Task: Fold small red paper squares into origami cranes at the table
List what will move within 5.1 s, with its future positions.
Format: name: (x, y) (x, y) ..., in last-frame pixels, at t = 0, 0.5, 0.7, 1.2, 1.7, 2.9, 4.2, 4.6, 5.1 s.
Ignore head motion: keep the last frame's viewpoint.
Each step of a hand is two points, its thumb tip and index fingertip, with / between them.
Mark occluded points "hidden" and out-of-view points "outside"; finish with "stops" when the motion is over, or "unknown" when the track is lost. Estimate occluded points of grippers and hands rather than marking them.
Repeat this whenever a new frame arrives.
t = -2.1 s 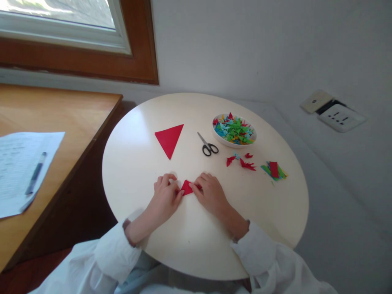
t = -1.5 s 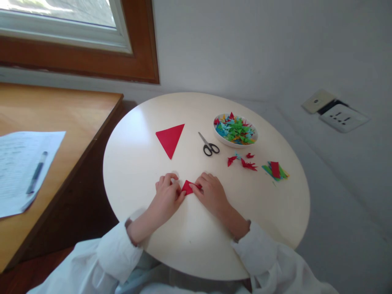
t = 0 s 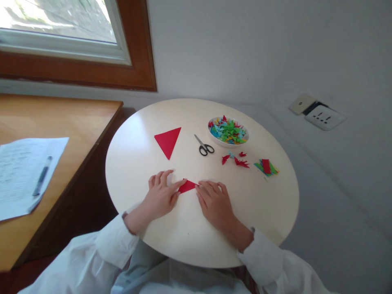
small folded red origami paper: (187, 186) (184, 184) (186, 186) (191, 198) (202, 163) (205, 156) stops
left hand: (176, 191)/(185, 181) (181, 191)/(182, 179) (181, 190)/(185, 189) (182, 194)/(187, 198) (194, 167)/(195, 166) (207, 156)/(202, 159) (203, 157)/(202, 158) (203, 158)/(201, 159) (207, 156)/(203, 154)
right hand: (199, 192)/(194, 187) (196, 193)/(194, 181) (196, 193)/(192, 182) (202, 203)/(191, 193) (209, 166)/(209, 166) (203, 161)/(206, 152) (207, 157)/(210, 153) stops

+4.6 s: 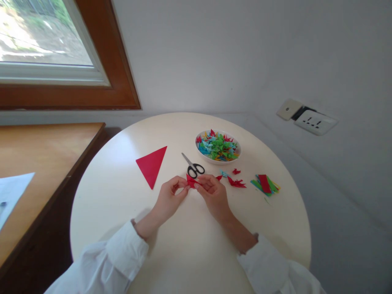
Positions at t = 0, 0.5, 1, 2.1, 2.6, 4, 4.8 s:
left hand: (190, 187)/(188, 188) (193, 186)/(190, 182) (194, 187)/(192, 190) (192, 189)/(194, 193) (193, 187)/(192, 190) (196, 189)/(196, 191) (195, 191)/(194, 193)
right hand: (194, 184)/(198, 179) (195, 184)/(199, 179) (193, 185)/(194, 182) (194, 185)/(192, 184) (194, 186)/(192, 186) (195, 184)/(197, 190) (191, 188)/(192, 187)

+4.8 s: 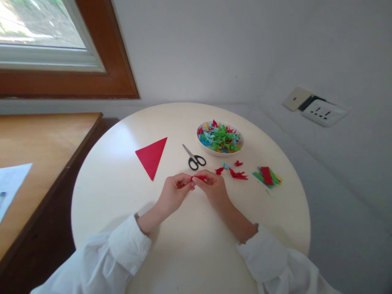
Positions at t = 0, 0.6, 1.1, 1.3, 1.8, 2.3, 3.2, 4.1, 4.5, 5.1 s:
left hand: (196, 183)/(195, 184) (189, 180)/(193, 176) (192, 180)/(193, 180) (191, 180)/(193, 181) (191, 179)/(192, 180) (190, 179)/(192, 180) (193, 179)/(189, 174) (192, 179)/(191, 176) stops
right hand: (192, 179)/(194, 178) (196, 177)/(194, 176) (194, 179)/(194, 181) (194, 179)/(194, 181) (194, 179)/(193, 182) (194, 179)/(193, 183) (198, 177)/(198, 182) (195, 180)/(194, 170) stops

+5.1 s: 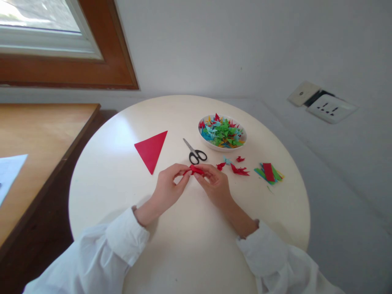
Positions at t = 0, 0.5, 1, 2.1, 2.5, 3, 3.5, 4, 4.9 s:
right hand: (195, 174)/(193, 167) (198, 174)/(196, 172) (199, 173)/(198, 172) (199, 172)/(199, 174) (198, 172)/(198, 172) (199, 173)/(198, 172) (198, 174)/(197, 173) (197, 175)/(197, 173) (196, 173)/(193, 172)

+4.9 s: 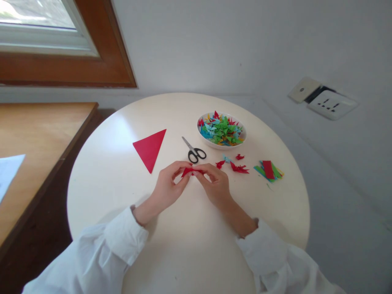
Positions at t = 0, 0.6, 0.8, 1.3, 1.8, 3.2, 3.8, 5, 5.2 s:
small folded red origami paper: (190, 171) (185, 172) (184, 172) (182, 173) (182, 174) (186, 173) (186, 176) stops
left hand: (190, 174)/(194, 168) (189, 173)/(190, 173) (190, 172)/(190, 173) (189, 171)/(189, 173) (189, 174)/(187, 173) (190, 169)/(187, 164) (190, 169)/(188, 171) (196, 173)/(194, 174) (193, 170)/(190, 171)
right hand: (195, 171)/(192, 170) (194, 173)/(192, 172) (193, 174)/(192, 174) (193, 172)/(193, 173) (192, 173)/(195, 175) (196, 175)/(191, 171) (193, 178)/(188, 179) (193, 174)/(194, 175) (193, 173)/(199, 171)

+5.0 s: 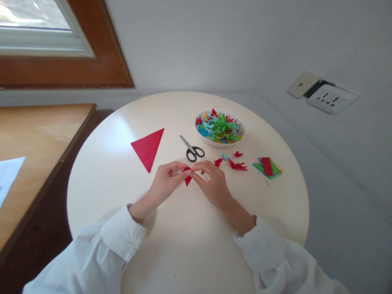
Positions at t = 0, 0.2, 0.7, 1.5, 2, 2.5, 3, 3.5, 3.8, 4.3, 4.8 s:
small folded red origami paper: (187, 175) (186, 174) (188, 170) (189, 170) (189, 172) (190, 170) (188, 170) (188, 168) stops
left hand: (193, 171)/(192, 172) (189, 168)/(187, 169) (189, 169)/(189, 166) (188, 170)/(188, 170) (191, 172)/(190, 174) (189, 168)/(188, 171) (192, 170)/(188, 167) (191, 169)/(188, 163) (194, 172)/(181, 166) (186, 167)/(185, 168) (185, 166)/(184, 169)
right hand: (190, 172)/(191, 173) (191, 171)/(196, 169) (187, 171)/(189, 175) (192, 170)/(191, 172) (192, 172)/(192, 173) (187, 172)/(190, 173) (192, 169)/(193, 168) (192, 167)/(194, 167) (196, 164)/(197, 166) (194, 165)/(194, 167) (192, 167)/(193, 170)

